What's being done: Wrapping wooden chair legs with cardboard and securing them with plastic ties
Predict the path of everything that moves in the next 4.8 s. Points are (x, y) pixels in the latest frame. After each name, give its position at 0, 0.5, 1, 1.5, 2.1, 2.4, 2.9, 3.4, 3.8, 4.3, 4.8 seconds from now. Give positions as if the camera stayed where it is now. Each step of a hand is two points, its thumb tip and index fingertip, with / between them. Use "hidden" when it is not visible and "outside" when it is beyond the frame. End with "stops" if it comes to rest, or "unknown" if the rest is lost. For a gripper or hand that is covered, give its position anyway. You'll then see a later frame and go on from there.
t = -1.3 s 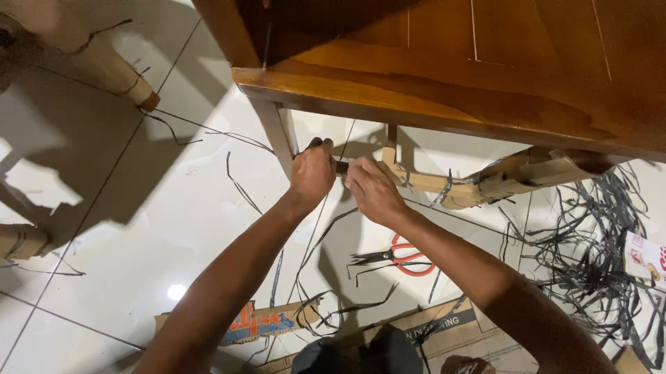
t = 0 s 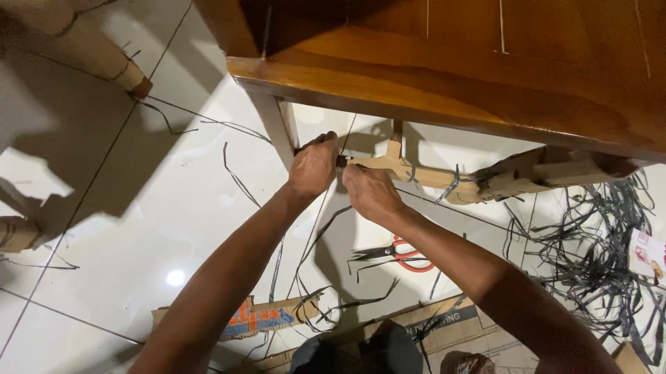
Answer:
wooden chair with cardboard-wrapped legs: (437, 83) (437, 83) (434, 88) (435, 69) (425, 50) (415, 52) (376, 91) (394, 83) stops
left hand: (335, 158)/(336, 138) (329, 169)/(332, 160) (308, 159)/(282, 133) (326, 148)/(311, 131) (333, 158)/(323, 130) (331, 163)/(319, 136) (351, 216)/(344, 212) (415, 288)/(417, 278) (488, 320)/(495, 315) (516, 327)/(520, 321) (525, 325)/(532, 323)
right hand: (347, 179)/(348, 184) (363, 220)/(358, 215) (413, 177)/(396, 185) (431, 156)/(413, 163) (432, 165)/(415, 179) (409, 228)/(405, 233) (425, 255)/(425, 267) (468, 294)/(464, 299) (495, 342)/(492, 344) (507, 369)/(503, 373) outside

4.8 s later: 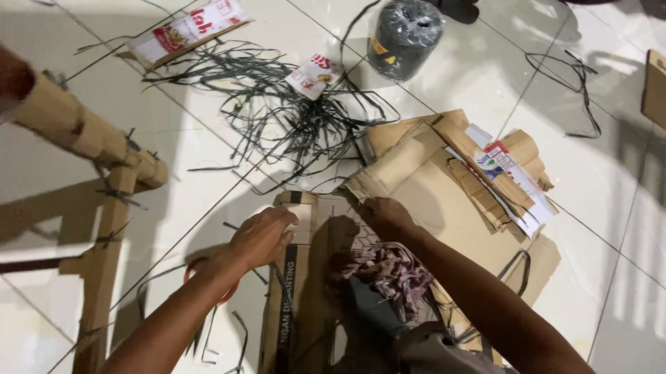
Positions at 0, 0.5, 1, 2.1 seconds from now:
folded brown cardboard strips with blue label: (482, 185) (482, 185) (482, 176) (464, 158)
left hand: (293, 234)/(296, 225) (412, 221)/(415, 215) (407, 233)/(411, 229) (373, 215)/(377, 213)
right hand: (362, 210)/(364, 212) (476, 222)/(485, 217) (479, 222)/(490, 207) (444, 209)/(446, 203)

